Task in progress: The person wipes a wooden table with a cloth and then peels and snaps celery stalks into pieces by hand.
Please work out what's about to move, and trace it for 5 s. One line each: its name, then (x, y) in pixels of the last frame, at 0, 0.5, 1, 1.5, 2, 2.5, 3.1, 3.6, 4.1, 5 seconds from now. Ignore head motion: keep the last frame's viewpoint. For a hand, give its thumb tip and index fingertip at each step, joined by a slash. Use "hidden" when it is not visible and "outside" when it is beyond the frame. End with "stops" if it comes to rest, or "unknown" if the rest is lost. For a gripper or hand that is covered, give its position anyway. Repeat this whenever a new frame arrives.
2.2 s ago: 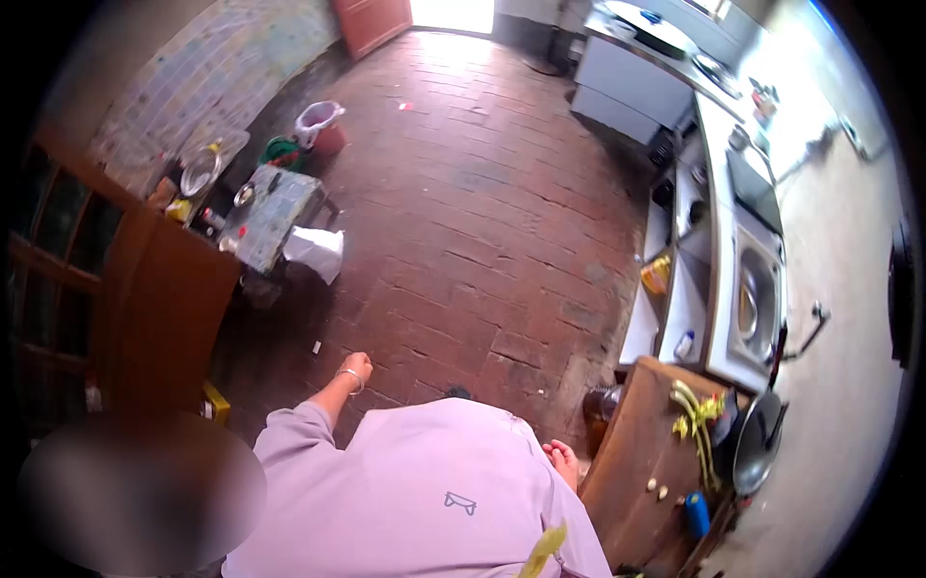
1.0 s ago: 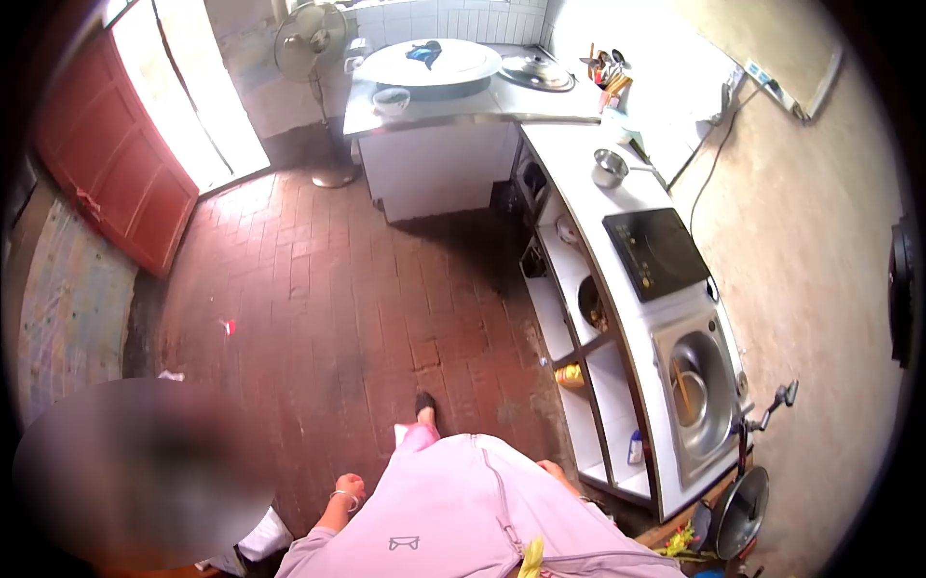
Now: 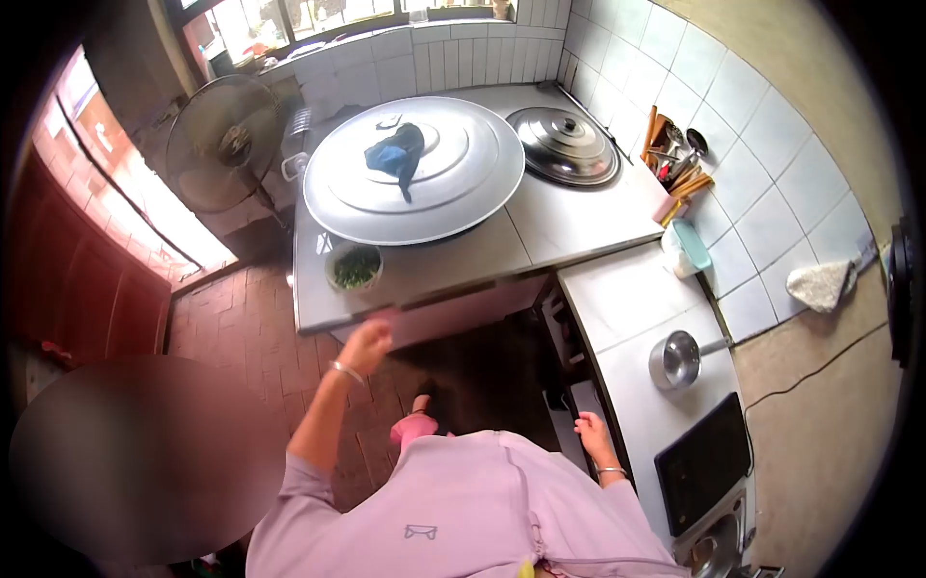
dark blue cloth: (395, 153) (399, 147) (507, 316) (542, 556) outside outside hidden outside outside outside
left hand: (389, 337)/(390, 326) (409, 160)/(401, 142) (511, 282)/(513, 293) outside/(564, 577) outside outside unknown
right hand: (577, 425)/(577, 420) (507, 480)/(508, 478) (466, 518)/(470, 516) outside outside outside unknown

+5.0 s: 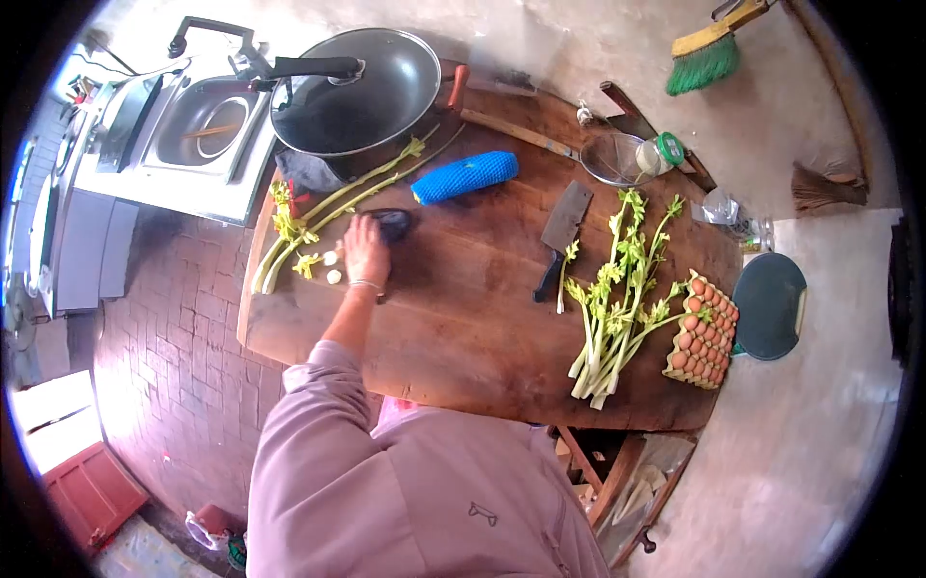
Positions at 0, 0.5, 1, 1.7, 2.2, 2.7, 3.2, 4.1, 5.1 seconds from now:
dark blue cloth: (385, 227) (466, 286) (427, 304) (511, 178) stops
long celery stalk with sparse leaves: hidden hidden hidden (648, 322) (648, 322) (647, 332) (650, 343) (589, 428) (592, 471)
garlic clove: (330, 259) (310, 264) (310, 264) hidden hidden hidden hidden hidden hidden
garlic clove: (334, 276) (301, 286) (301, 286) hidden hidden hidden hidden hidden hidden
left hand: (380, 241)/(375, 220) (461, 319)/(472, 301) (401, 318)/(407, 309) (514, 216)/(539, 182) (486, 434)/(482, 428) (489, 436)/(487, 429) (631, 378)/(627, 371) (609, 461)/(609, 447) (608, 461)/(613, 433)

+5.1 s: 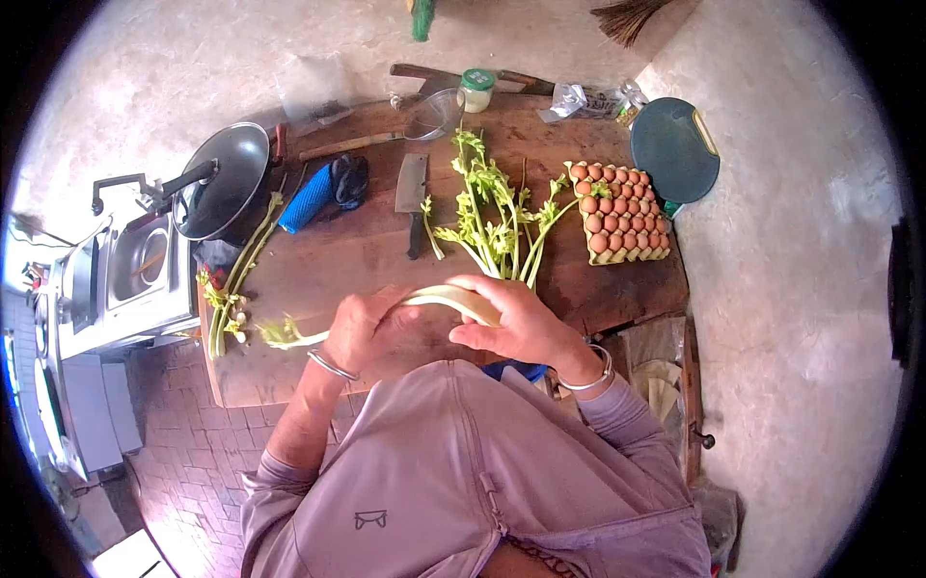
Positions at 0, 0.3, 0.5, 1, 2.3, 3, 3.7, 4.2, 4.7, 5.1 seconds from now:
long celery stalk with sparse leaves: (369, 315) (365, 335) (386, 331) (366, 339) (272, 282) (164, 313) (348, 321) stops
short pale celery piece: hidden hidden hidden hidden (422, 326) (559, 296) (506, 287) (477, 290) (472, 279) (462, 288)
left hand: (416, 314)/(417, 291) (417, 295)/(402, 297) (425, 283)/(420, 295) (381, 279)/(403, 292) (159, 228)/(175, 236) (129, 226)/(146, 229) (431, 247)/(426, 202) (458, 297)/(459, 267) (461, 308)/(457, 305) (444, 300)/(440, 296)
right hand: (461, 311)/(455, 301) (448, 277)/(450, 253) (432, 262)/(432, 233) (406, 303)/(401, 253) (437, 343)/(423, 312) (564, 306)/(554, 289) (508, 303)/(502, 278) (486, 305)/(480, 277) (485, 280)/(469, 266) (471, 269)/(455, 260)

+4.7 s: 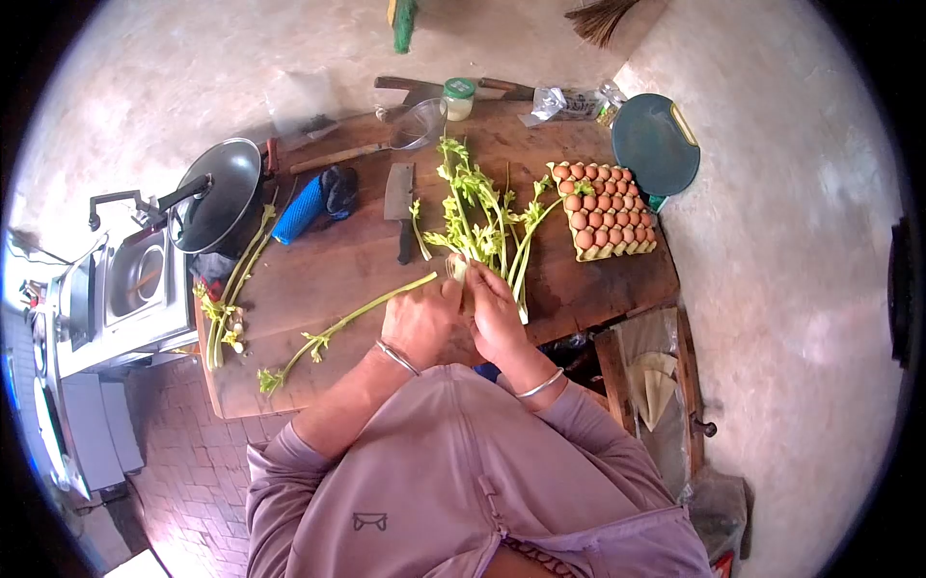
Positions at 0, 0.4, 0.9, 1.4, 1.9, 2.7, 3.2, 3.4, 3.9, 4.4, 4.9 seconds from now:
short pale celery piece: (457, 272) (447, 274) (407, 264) (417, 296) (370, 287) (430, 262) (349, 282) (342, 291) (327, 312) (396, 267) (338, 307)
left hand: (448, 299)/(444, 297) (431, 291)/(427, 288) (407, 276)/(421, 296) (435, 319)/(429, 324) (425, 325)/(411, 325) (271, 317)/(279, 332) (370, 304)/(368, 279) (360, 304)/(359, 294) (314, 285)/(326, 285) (352, 356)/(359, 371) (362, 303)/(357, 297)
right hand: (470, 271)/(454, 260) (455, 262)/(440, 255) (424, 267)/(410, 267) (437, 245)/(425, 252) (403, 274)/(388, 299) (455, 244)/(431, 255) (385, 277)/(368, 280) (374, 303)/(363, 285) (370, 313)/(362, 299) (415, 270)/(405, 259) (388, 313)/(367, 281)

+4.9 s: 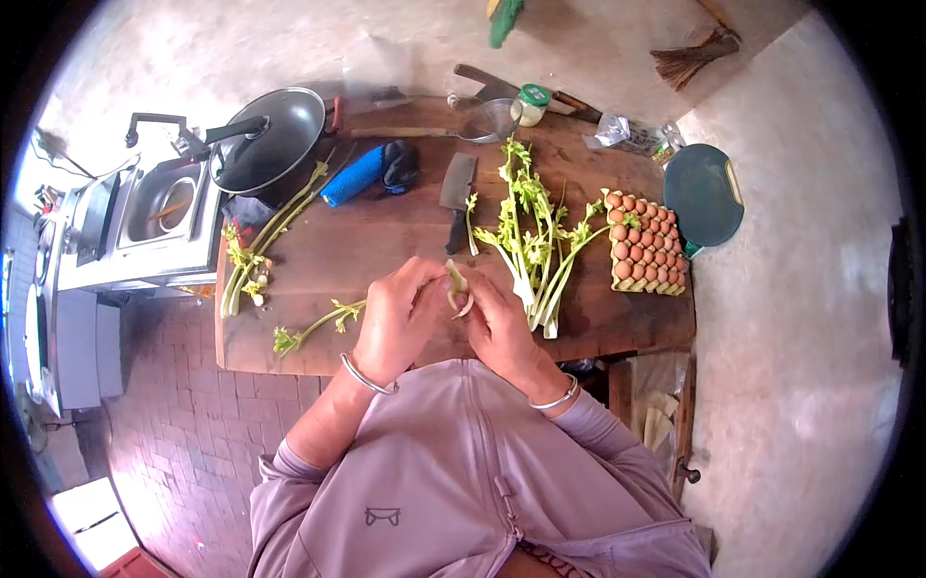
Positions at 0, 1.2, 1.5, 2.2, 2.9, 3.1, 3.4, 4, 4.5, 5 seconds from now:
long leafy celery stalk: hidden hidden hidden hidden hidden (529, 237) (529, 237) (529, 237) (528, 224) (533, 199)
short pale celery piece: (457, 286) (456, 288) (428, 304) (409, 312) (394, 315) (401, 233) stops
left hand: (448, 286)/(443, 279) (234, 278)/(236, 278) (220, 286)/(220, 286) (314, 355)/(315, 344) (396, 322)/(395, 319) (385, 296)/(375, 290) (433, 345)/(435, 342) (416, 367)/(418, 363) (403, 367)/(406, 363) (519, 307)/(540, 281)
right hand: (463, 301)/(455, 265) (450, 281)/(439, 275) (416, 297)/(406, 291) (401, 312)/(396, 304) (499, 329)/(496, 326) (549, 314)/(552, 314) (532, 315)/(541, 309) (537, 319)/(543, 312) (530, 274)/(532, 275) (574, 302)/(554, 297)

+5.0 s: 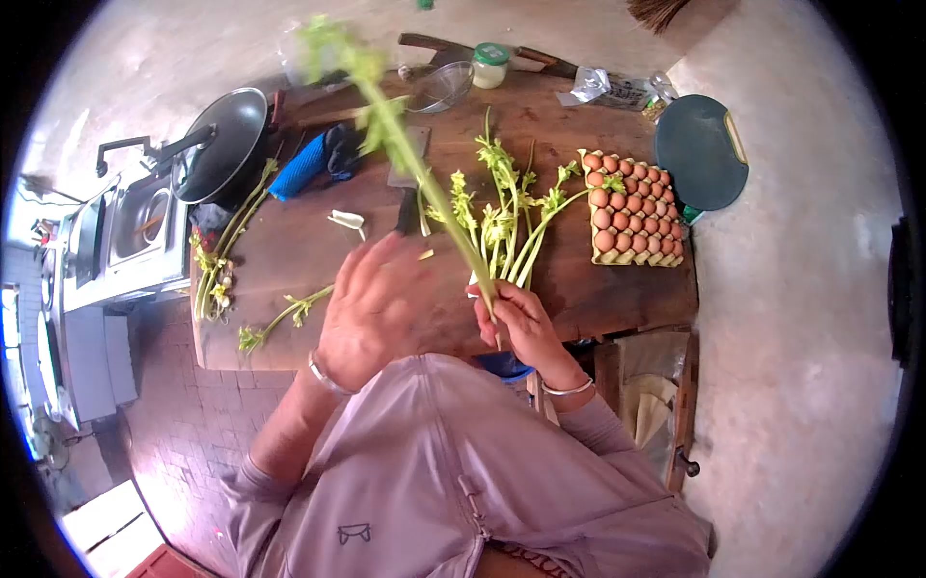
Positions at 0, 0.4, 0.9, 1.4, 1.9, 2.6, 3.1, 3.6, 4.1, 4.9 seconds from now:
long leafy celery stalk: (422, 176) (305, 339) (336, 358) (307, 345) (280, 309) (175, 342) (326, 281) stops
short pale celery piece: hidden hidden (339, 269) (344, 301) (348, 322) (491, 264) (458, 286) (423, 310) (406, 292) (394, 289)
left hand: (404, 312)/(424, 281) (386, 325)/(384, 312) (331, 294)/(329, 262) (266, 273)/(287, 256) (200, 252)/(216, 250) (134, 281)/(136, 269) (437, 307)/(443, 253) (406, 327)/(400, 314) (402, 332)/(400, 329) (343, 287)/(361, 307)
right hand: (497, 296)/(474, 290) (437, 316)/(429, 294) (338, 281)/(328, 240) (333, 320)/(308, 281) (367, 336)/(344, 309) (496, 274)/(485, 252) (438, 310)/(427, 287) (436, 315)/(419, 292) (406, 290)/(392, 281) (394, 278)/(377, 262)

